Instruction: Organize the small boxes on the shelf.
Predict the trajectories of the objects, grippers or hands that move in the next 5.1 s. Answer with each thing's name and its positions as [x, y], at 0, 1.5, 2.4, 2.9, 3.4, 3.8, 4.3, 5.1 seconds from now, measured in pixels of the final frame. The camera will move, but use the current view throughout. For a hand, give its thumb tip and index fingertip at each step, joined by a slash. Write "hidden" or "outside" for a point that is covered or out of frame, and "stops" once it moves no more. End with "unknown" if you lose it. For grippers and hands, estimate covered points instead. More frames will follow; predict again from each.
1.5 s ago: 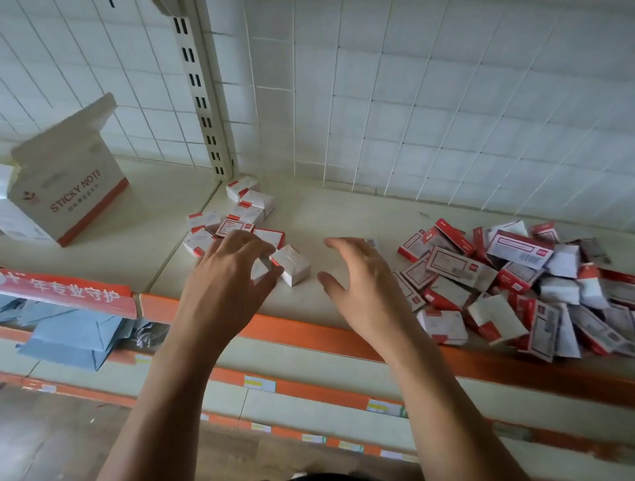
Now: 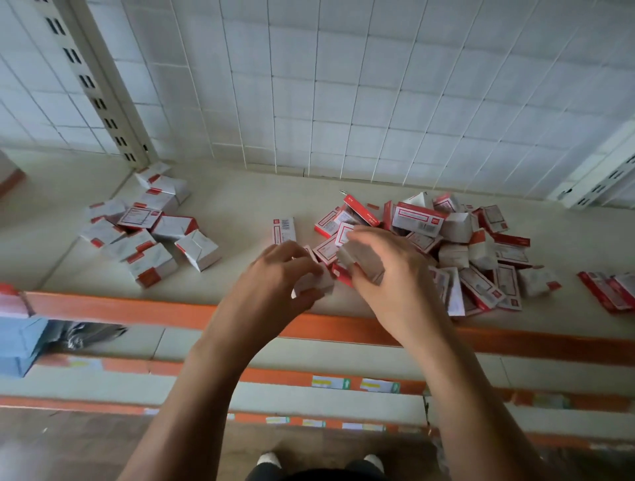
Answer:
chunky white and red box: [314, 283] [116, 258] [111, 262] stops
chunky white and red box: [359, 258] [174, 244] [185, 247] stops
flat red and white labeled box: [356, 238] [356, 238] [356, 238] [365, 237] [306, 230] [299, 234] [458, 244] [602, 260]
flat red and white labeled box: [360, 208] [360, 208] [360, 208] [360, 208] [346, 206] [350, 220] [518, 250] outside
left hand: [322, 291]/[321, 276] [128, 258]/[124, 241] [323, 251]/[332, 225] [345, 248]/[365, 225] [295, 248]/[303, 216] [287, 252]/[295, 220] [441, 264]/[456, 227] [611, 271]/[610, 249]
right hand: [352, 268]/[350, 234] [173, 255]/[160, 229] [356, 245]/[363, 217] [392, 245]/[395, 219] [349, 224]/[348, 199] [345, 227]/[346, 202] [510, 256]/[518, 229] outside

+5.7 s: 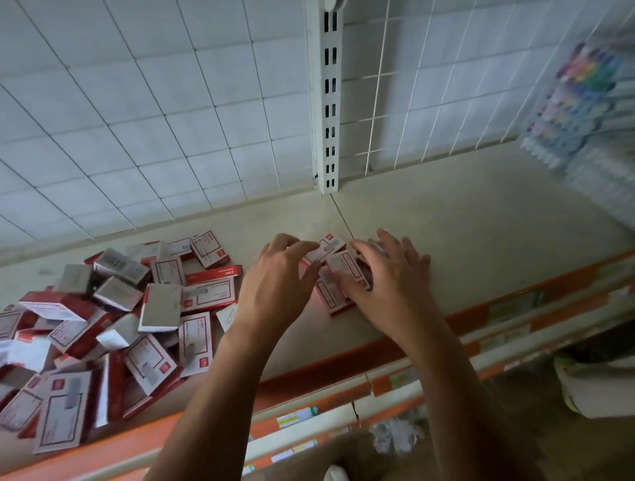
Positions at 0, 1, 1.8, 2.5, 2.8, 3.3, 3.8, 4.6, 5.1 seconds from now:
flat red and white labeled box: [375, 248] [360, 270] stops
flat red and white barcode box: [55, 305] [47, 308] outside outside outside outside [269, 293] [324, 269] [324, 269]
chunky white and red box: [161, 306] [161, 310] [64, 337] outside outside outside stops
left hand: [320, 259]/[317, 238] [40, 351]/[21, 324] outside outside outside outside [278, 317]/[265, 256] [296, 297]/[287, 259] [52, 347]/[41, 317]
right hand: [331, 270]/[352, 237] [143, 337]/[135, 298] [45, 373]/[39, 326] outside outside outside [324, 274]/[324, 257] [325, 259]/[330, 242] [103, 313]/[111, 281]

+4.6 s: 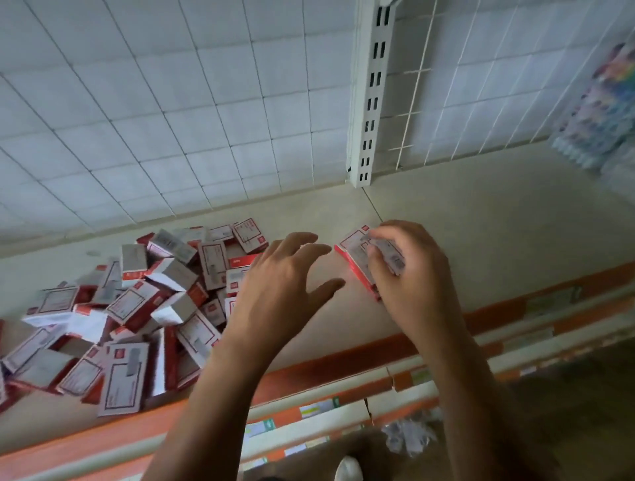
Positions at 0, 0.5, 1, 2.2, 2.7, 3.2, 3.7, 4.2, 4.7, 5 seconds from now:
chunky red and white labeled box: [137, 303] [137, 303] [135, 302] outside outside outside outside outside stops
chunky white and red box: [172, 275] [172, 275] [168, 276] outside outside outside outside outside stops
left hand: [342, 281]/[332, 245] [118, 317]/[107, 289] [115, 321]/[106, 289] outside outside outside outside outside [16, 317]/[24, 291] [46, 318]/[48, 278]
right hand: [371, 246]/[375, 230] [166, 287]/[171, 258] [165, 287]/[157, 258] outside outside outside outside outside [32, 295]/[42, 268] [55, 292]/[66, 261]

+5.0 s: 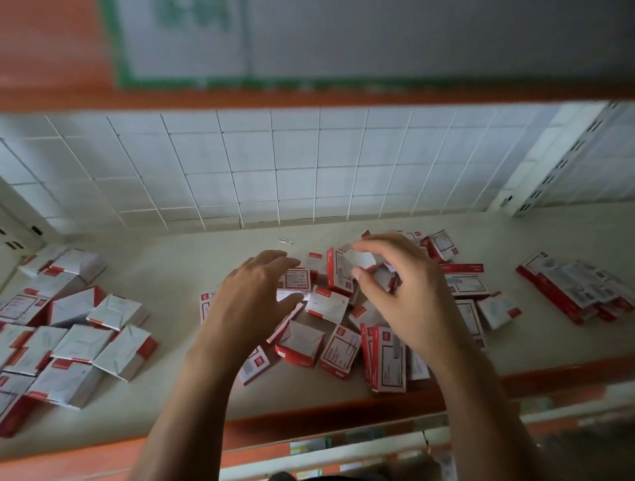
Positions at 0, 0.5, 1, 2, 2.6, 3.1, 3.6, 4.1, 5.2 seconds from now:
chunky red and white labeled box: [296, 280] [267, 289] [214, 310] [7, 380] stops
chunky white and red box: [327, 304] [322, 301] [276, 293] [77, 348] stops
flat red and white barcode box: [207, 305] [207, 305] [207, 305] [207, 305] [207, 305] [211, 313] [205, 333] [183, 330] [605, 299]
flat red and white labeled box: [253, 365] [253, 365] [253, 365] [253, 365] [253, 365] [243, 350] [241, 349] [255, 335] [628, 311]
left hand: [303, 292]/[300, 257] [273, 301]/[267, 271] [219, 328]/[209, 298] [5, 392]/outside [202, 341]/[196, 314] [211, 323]/[210, 296] [203, 351]/[197, 314] [183, 360]/[173, 316] [613, 327]/[602, 282]
right hand: [359, 270]/[358, 245] [309, 314]/[309, 273] [261, 300]/[268, 259] [58, 372]/[50, 331] [249, 327]/[252, 295] [224, 349]/[230, 322] [211, 358]/[232, 341] [238, 356]/[240, 315] outside

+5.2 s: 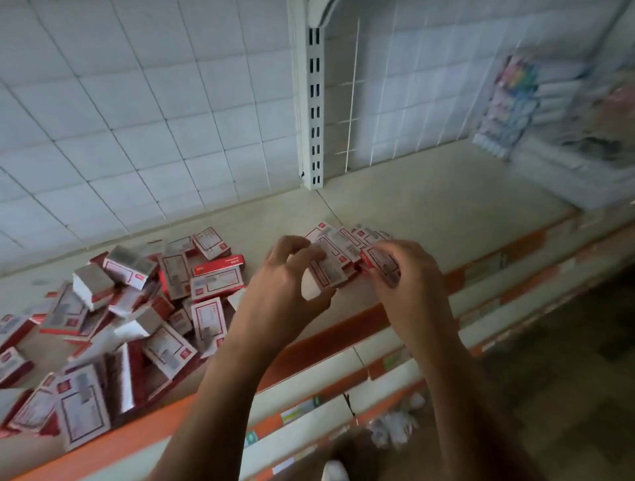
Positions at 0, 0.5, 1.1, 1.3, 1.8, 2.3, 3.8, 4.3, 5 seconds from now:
flat red and white barcode box: [329, 264] [339, 237] [333, 233] stops
flat red and white labeled box: [381, 264] [362, 241] hidden hidden hidden hidden hidden hidden hidden
chunky white and red box: [93, 286] [93, 286] [93, 286] [93, 286] [93, 286] [94, 286] [326, 270] [334, 268] [339, 268]
chunky white and red box: [140, 323] [140, 323] [140, 323] [140, 323] [140, 323] [134, 324] [365, 260] [363, 256] [368, 251]
left hand: [334, 290]/[324, 248] [343, 257]/[335, 224] [279, 271]/[265, 242] [192, 301]/[175, 270] [93, 333]/[72, 303] [88, 308]/[59, 267] [335, 286]/[336, 247] [342, 283]/[345, 247] [353, 277]/[341, 246]
right hand: [370, 269]/[379, 240] [361, 247]/[361, 215] [303, 250]/[299, 222] [228, 279]/[217, 246] [138, 305]/[128, 269] [126, 341]/[116, 309] [364, 270]/[368, 249] [360, 263]/[360, 243] [368, 267]/[372, 245]

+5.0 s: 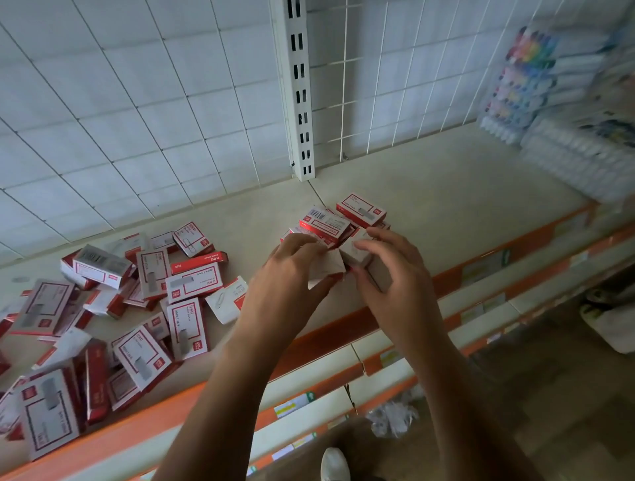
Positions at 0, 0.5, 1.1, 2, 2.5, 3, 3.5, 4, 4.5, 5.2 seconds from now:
flat red and white labeled box: [142, 356] [141, 356] [139, 357] outside outside outside [69, 338] [291, 271] [312, 222] [301, 224]
flat red and white labeled box: [187, 328] [187, 328] [179, 329] [60, 336] outside outside [152, 312] [354, 254] [356, 214] [349, 213]
left hand: [339, 277]/[327, 243] [191, 314]/[181, 287] [149, 383]/[122, 326] outside outside outside [55, 376]/[75, 300] [297, 297]/[296, 242] [326, 235]/[318, 199] [331, 276]/[319, 254]
right hand: [355, 265]/[361, 242] [223, 285]/[219, 256] [181, 352]/[165, 309] [31, 379]/[33, 316] outside outside [119, 340]/[144, 281] [336, 272]/[353, 229] [343, 226]/[355, 195] [352, 260]/[368, 241]

